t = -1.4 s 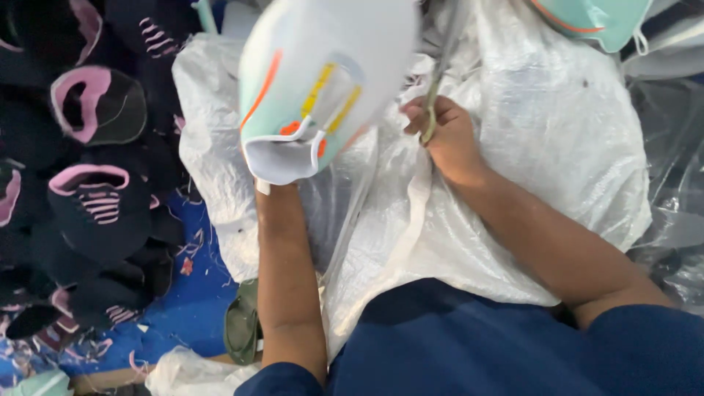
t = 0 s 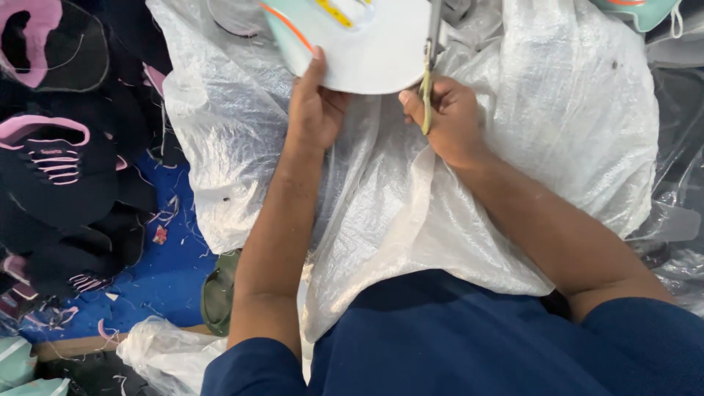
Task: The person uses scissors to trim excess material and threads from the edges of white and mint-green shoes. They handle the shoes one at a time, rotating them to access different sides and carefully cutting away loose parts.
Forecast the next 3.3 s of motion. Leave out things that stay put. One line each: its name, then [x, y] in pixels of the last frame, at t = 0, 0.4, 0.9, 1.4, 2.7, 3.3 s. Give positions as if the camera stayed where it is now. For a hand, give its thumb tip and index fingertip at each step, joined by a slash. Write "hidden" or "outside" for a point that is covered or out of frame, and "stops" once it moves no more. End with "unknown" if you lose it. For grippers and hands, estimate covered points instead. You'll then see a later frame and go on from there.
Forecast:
white and mint-green shoe upper: [352, 31] [304, 46] [322, 43] [321, 45] [382, 73] [382, 65]
scissors with yellowish handles: [430, 53] [379, 88] [382, 84] [386, 88] [453, 46] [458, 46]
left hand: [315, 51]/[334, 40] [235, 60]/[258, 28] [308, 58]/[289, 31] [304, 63]/[290, 27] [344, 46]/[336, 30] [314, 56]/[313, 43]
right hand: [404, 96]/[408, 101] [374, 135]/[403, 108] [382, 125]/[410, 105] [394, 119]/[416, 106] [413, 100]/[405, 73] [421, 77]/[418, 48]

